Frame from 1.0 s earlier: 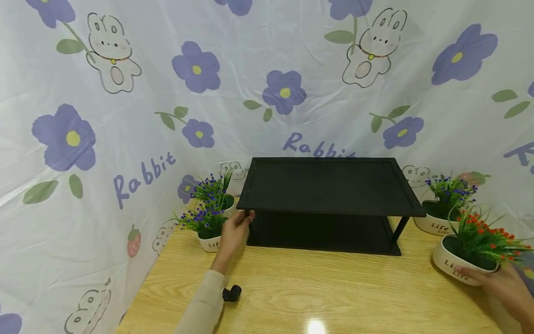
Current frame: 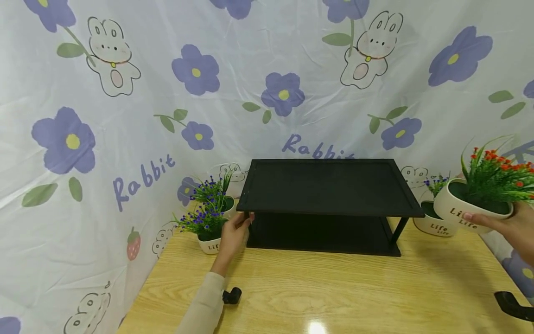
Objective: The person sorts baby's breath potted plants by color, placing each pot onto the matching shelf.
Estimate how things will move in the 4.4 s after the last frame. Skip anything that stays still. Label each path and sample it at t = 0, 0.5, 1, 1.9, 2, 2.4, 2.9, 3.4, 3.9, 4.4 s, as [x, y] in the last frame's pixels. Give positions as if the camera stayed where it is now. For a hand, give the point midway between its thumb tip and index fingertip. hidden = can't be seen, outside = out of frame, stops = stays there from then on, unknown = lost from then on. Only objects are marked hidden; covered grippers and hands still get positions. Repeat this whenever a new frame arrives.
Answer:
white pot with orange-red flowers: [481, 194] [441, 170] [392, 153] [313, 145] [306, 146] [286, 150] [277, 154] [281, 158] [283, 161] [284, 161]
right hand: [471, 198] [436, 177] [378, 162] [303, 151] [297, 152] [282, 157] [273, 158] [277, 161] [281, 165] [282, 164]

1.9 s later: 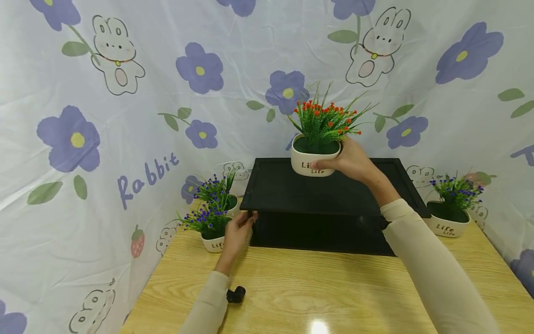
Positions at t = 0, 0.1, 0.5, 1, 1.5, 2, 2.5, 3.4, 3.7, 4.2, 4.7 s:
white pot with orange-red flowers: [317, 144] [311, 145] [290, 149] [281, 152] [285, 157] [287, 160] stops
right hand: [307, 150] [301, 150] [285, 156] [276, 157] [281, 160] [284, 163] [286, 163] [343, 157] [375, 156] [426, 173] [454, 195]

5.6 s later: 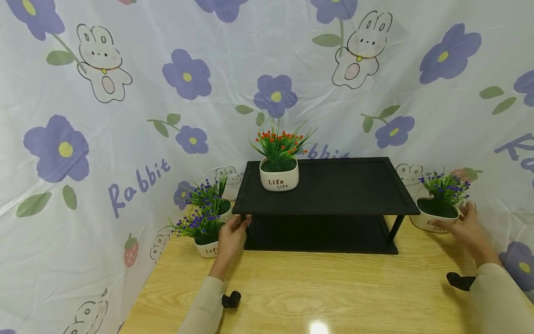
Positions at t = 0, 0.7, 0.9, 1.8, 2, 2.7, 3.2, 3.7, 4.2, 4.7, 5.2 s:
white pot with purple flowers: [439, 206] [440, 212] [441, 213] [450, 215] [451, 215] [437, 222] [412, 229] [392, 237] [358, 241] [326, 244] [304, 245]
right hand: [441, 207] [434, 213] [436, 213] [447, 213] [447, 213] [434, 220] [406, 225] [383, 236] [351, 241] [323, 244] [302, 244]

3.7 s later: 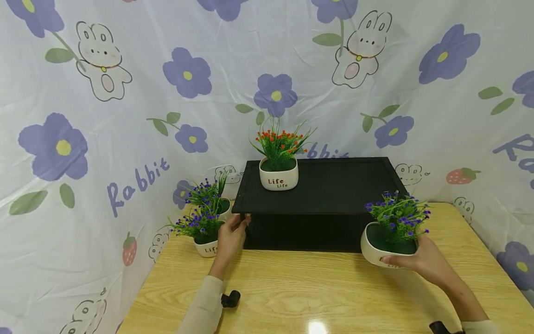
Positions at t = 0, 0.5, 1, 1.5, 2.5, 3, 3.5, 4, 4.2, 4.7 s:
white pot with purple flowers: [391, 236] [358, 240] [326, 243] [304, 244] [287, 240] [284, 234] [282, 229] [281, 224] stops
right hand: [382, 235] [350, 241] [322, 244] [301, 244] [282, 237] [278, 232] [275, 222] [275, 213] [274, 211] [273, 208]

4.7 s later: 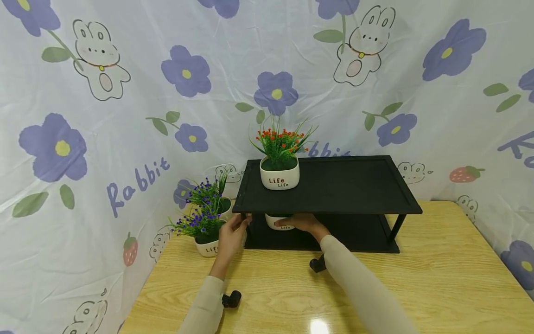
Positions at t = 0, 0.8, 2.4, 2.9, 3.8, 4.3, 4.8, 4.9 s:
right hand: [274, 208] [273, 207] [324, 205] [353, 214] [390, 211] stops

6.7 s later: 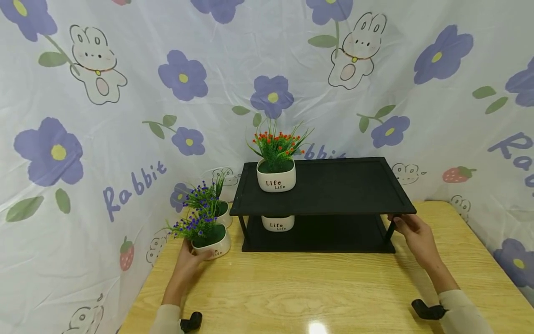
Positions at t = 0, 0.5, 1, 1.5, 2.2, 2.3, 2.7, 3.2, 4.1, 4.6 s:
white pot with purple flowers: [207, 237] [207, 238] [209, 241] [222, 243] [264, 248] [271, 248] [298, 249] [319, 251] [339, 237] [345, 231]
left hand: [197, 237] [201, 238] [203, 243] [217, 246] [257, 248] [264, 247] [289, 249] [311, 250] [330, 234] [333, 223]

